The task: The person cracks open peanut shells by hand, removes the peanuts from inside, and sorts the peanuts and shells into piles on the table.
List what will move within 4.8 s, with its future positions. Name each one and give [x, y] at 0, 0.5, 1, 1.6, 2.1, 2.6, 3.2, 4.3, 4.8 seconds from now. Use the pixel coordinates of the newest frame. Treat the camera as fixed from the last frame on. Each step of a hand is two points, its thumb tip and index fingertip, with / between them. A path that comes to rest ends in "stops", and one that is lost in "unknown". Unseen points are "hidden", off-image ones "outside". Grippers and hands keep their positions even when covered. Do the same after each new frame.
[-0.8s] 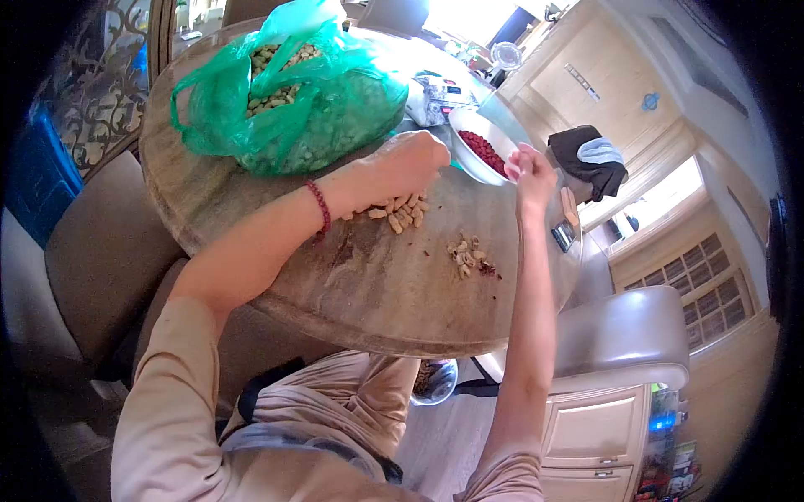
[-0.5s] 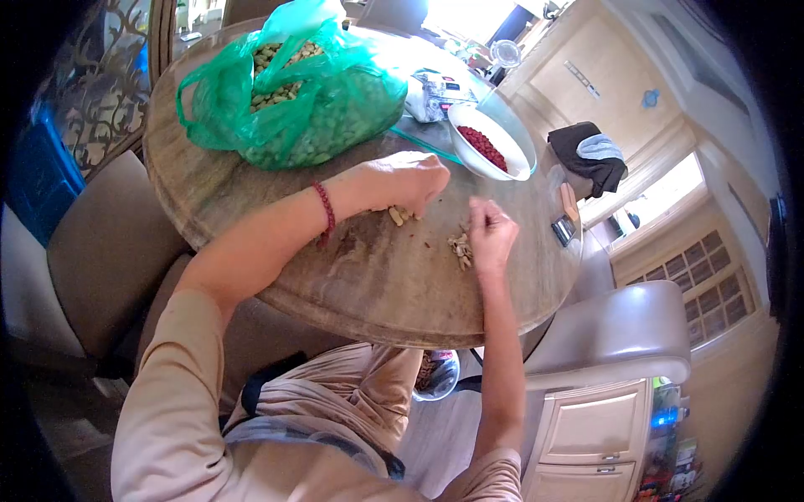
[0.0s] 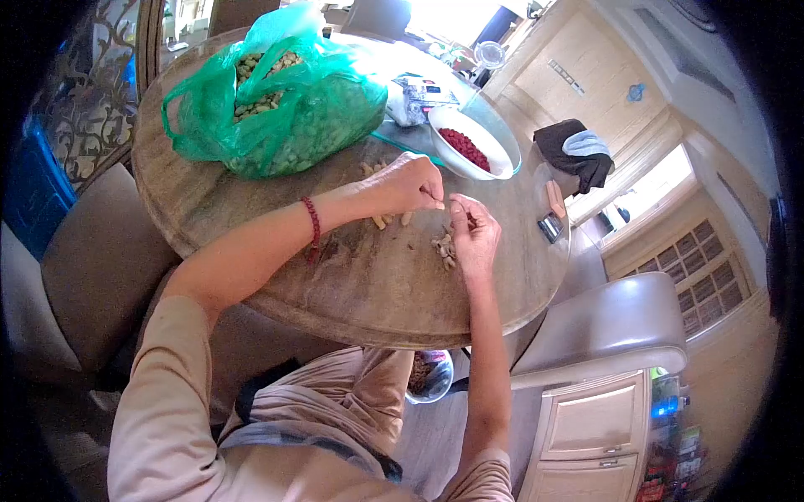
left hand: [437, 207]/[434, 199] [449, 205]/[455, 195] [449, 219]/[465, 205] [448, 215]/[454, 206] [447, 206]/[453, 198] [439, 213]/[455, 194] [421, 218]/[417, 209] [446, 227]/[460, 212] [452, 221]/[457, 211]
right hand: [457, 205]/[456, 201] [456, 204]/[455, 197] [457, 206]/[456, 209] [453, 206]/[447, 215] [462, 203]/[448, 208] [452, 208]/[446, 216] [454, 221]/[459, 228] [453, 215]/[456, 216] [459, 207]/[449, 212]

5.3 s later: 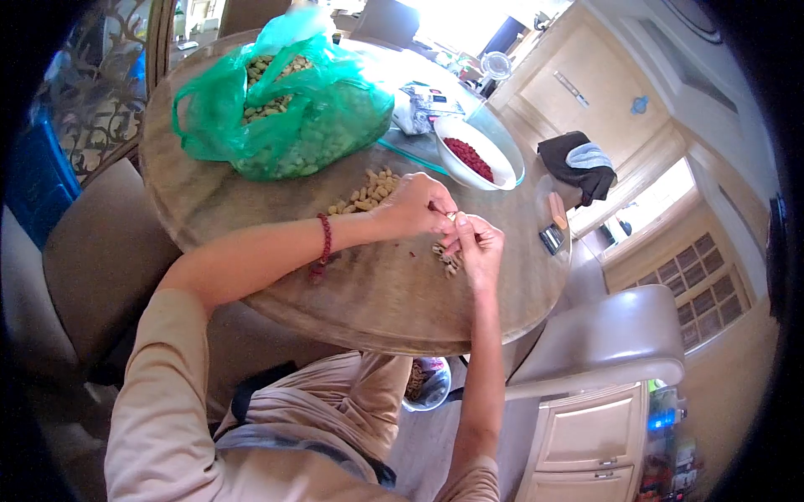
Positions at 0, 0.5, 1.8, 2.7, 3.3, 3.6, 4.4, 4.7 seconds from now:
left hand: [452, 221]/[449, 216] [453, 235]/[450, 230] [449, 229]/[462, 225] [447, 216]/[463, 210] [455, 216]/[469, 209] [445, 218]/[458, 205] [410, 208]/[413, 201] [420, 207]/[423, 203]
right hand: [463, 214]/[448, 222] [456, 221]/[450, 231] [461, 219]/[449, 212] [457, 220]/[454, 213] [460, 226]/[456, 211] [466, 227]/[461, 214] [481, 227]/[472, 215] [481, 221]/[471, 213]

